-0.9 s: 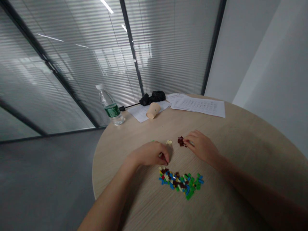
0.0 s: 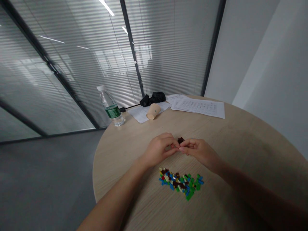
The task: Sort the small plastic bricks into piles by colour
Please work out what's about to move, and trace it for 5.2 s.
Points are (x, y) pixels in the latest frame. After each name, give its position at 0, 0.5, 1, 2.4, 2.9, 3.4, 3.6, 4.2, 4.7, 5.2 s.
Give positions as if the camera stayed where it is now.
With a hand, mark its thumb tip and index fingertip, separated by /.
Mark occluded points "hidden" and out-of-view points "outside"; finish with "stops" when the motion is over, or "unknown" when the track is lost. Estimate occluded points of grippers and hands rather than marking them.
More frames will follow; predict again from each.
small brown brick: (179, 148) (186, 141) hidden hidden hidden hidden hidden hidden hidden hidden
small brown brick: hidden hidden (167, 171) (167, 170) (170, 161) hidden hidden hidden hidden hidden
small brown brick: hidden hidden hidden hidden (171, 169) (171, 169) (171, 169) (172, 168) (172, 169) (177, 152)
left hand: (179, 149)/(178, 150) (170, 140)/(171, 140) (171, 144)/(173, 144) (164, 171)/(169, 174) (165, 161)/(171, 163) (176, 150)/(178, 151) (172, 159)/(176, 161) (169, 167)/(173, 170) (170, 170)/(173, 171) (175, 152)/(176, 153)
right hand: (179, 150)/(179, 150) (187, 142)/(185, 142) (186, 141)/(183, 144) (187, 141)/(185, 143) (185, 146)/(182, 146) (185, 145)/(183, 146) (189, 143)/(186, 143) (185, 144)/(185, 144) (186, 144)/(185, 147) (179, 153)/(179, 153)

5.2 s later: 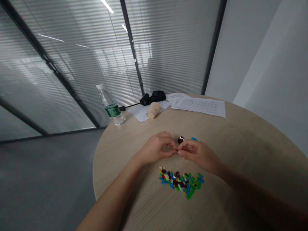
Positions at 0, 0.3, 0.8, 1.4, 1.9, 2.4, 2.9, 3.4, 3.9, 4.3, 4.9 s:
small brown brick: (177, 151) (179, 148) (184, 145) hidden hidden hidden hidden hidden hidden hidden hidden
small green brick: hidden hidden (191, 190) (191, 190) (192, 189) (168, 160) (154, 142) (154, 143) hidden hidden hidden
small green brick: (189, 196) (189, 196) (189, 196) (189, 196) (189, 196) (189, 196) (190, 197) (191, 196) (190, 184) (184, 157) (159, 137)
left hand: (175, 152)/(176, 152) (179, 149)/(179, 150) (179, 152)/(182, 149) (188, 186)/(190, 181) (193, 196)/(196, 192) (183, 167)/(183, 168) (153, 141)/(152, 142) (153, 144)/(153, 143) (167, 143)/(166, 145) (182, 158)/(181, 156) (158, 140)/(157, 141)
right hand: (179, 152)/(180, 152) (180, 151)/(182, 151) (185, 147)/(185, 145) (183, 143)/(182, 142) (184, 141)/(183, 142) (184, 144)/(184, 145) (197, 195)/(192, 195) (198, 197)/(190, 192) (197, 181)/(193, 182) (190, 157)/(188, 158) (187, 151)/(183, 147)

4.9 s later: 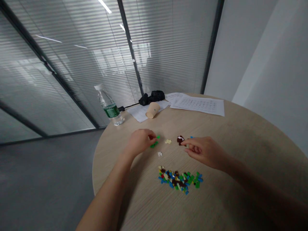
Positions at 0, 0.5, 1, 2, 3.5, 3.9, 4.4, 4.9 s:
left hand: (157, 140)/(156, 141) (150, 141)/(149, 142) (160, 139)/(160, 140) (184, 154)/(183, 150) (151, 139)/(151, 141) (150, 139)/(151, 141) (156, 139)/(156, 139) (166, 167)/(171, 168)
right hand: (186, 151)/(182, 147) (187, 150)/(182, 147) (197, 169)/(196, 171) (182, 152)/(184, 155) (184, 149)/(181, 148) (186, 161)/(184, 162) (189, 178)/(184, 178) (181, 184)/(178, 184)

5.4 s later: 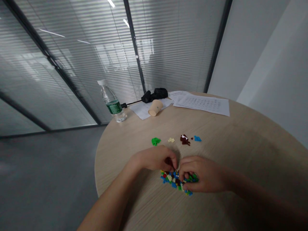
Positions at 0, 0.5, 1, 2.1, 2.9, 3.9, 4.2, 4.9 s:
small brown brick: (178, 182) (176, 183) (189, 142) (188, 139) hidden hidden hidden hidden
small brown brick: hidden hidden (180, 170) (180, 170) (180, 170) (181, 169) (183, 144) (185, 138)
left hand: (171, 171)/(177, 172) (166, 168)/(169, 171) (172, 160)/(176, 162) (174, 161)/(177, 163) (173, 160)/(175, 163) (179, 167)/(183, 171) (181, 144)/(182, 146) (177, 137)/(178, 137)
right hand: (185, 186)/(183, 185) (179, 184)/(177, 186) (191, 143)/(189, 144) (192, 137)/(189, 137) (191, 137)/(189, 139) (187, 143)/(184, 145) (183, 148)/(181, 142) (186, 138)/(186, 140)

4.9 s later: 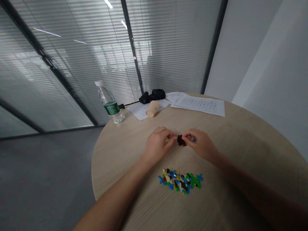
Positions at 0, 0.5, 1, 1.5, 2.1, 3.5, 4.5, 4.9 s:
small cream brick: hidden hidden hidden hidden (170, 178) (167, 145) (169, 141) hidden
left hand: (174, 137)/(175, 138) (169, 135)/(170, 137) (170, 166)/(174, 168) (167, 174)/(170, 172) (167, 182)/(172, 181) (165, 149)/(166, 149) (168, 139)/(167, 137) (167, 141)/(166, 142)
right hand: (183, 138)/(183, 140) (184, 139)/(184, 142) (185, 138)/(185, 141) (183, 144)/(182, 147) (182, 148)/(180, 151) (181, 150)/(179, 152) (176, 160)/(173, 163) (173, 168)/(170, 169)

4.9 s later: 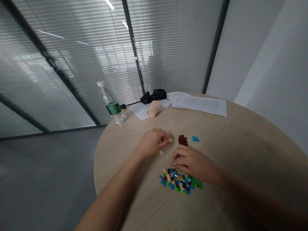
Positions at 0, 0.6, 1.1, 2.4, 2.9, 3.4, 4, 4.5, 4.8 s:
small cream brick: (172, 167) (179, 143) (176, 139) hidden hidden hidden hidden hidden hidden
small green brick: hidden hidden hidden (185, 157) (168, 147) (156, 139) hidden hidden hidden
small blue brick: hidden (202, 175) (202, 175) (202, 175) (202, 175) (202, 175) (202, 175) (197, 134) (196, 137)
left hand: (168, 141)/(168, 142) (180, 144)/(178, 151) (174, 140)/(175, 142) (177, 144)/(177, 146) (167, 140)/(168, 140) (153, 139)/(155, 139) (160, 139)/(162, 139) (163, 141)/(164, 142) (166, 143)/(166, 144)
right hand: (174, 167)/(171, 169) (183, 146)/(182, 149) (184, 143)/(183, 144) (189, 158)/(188, 158) (188, 149)/(187, 149) (187, 153)/(188, 155) (206, 176)/(201, 178) (199, 136)/(198, 137) (199, 134)/(199, 136)

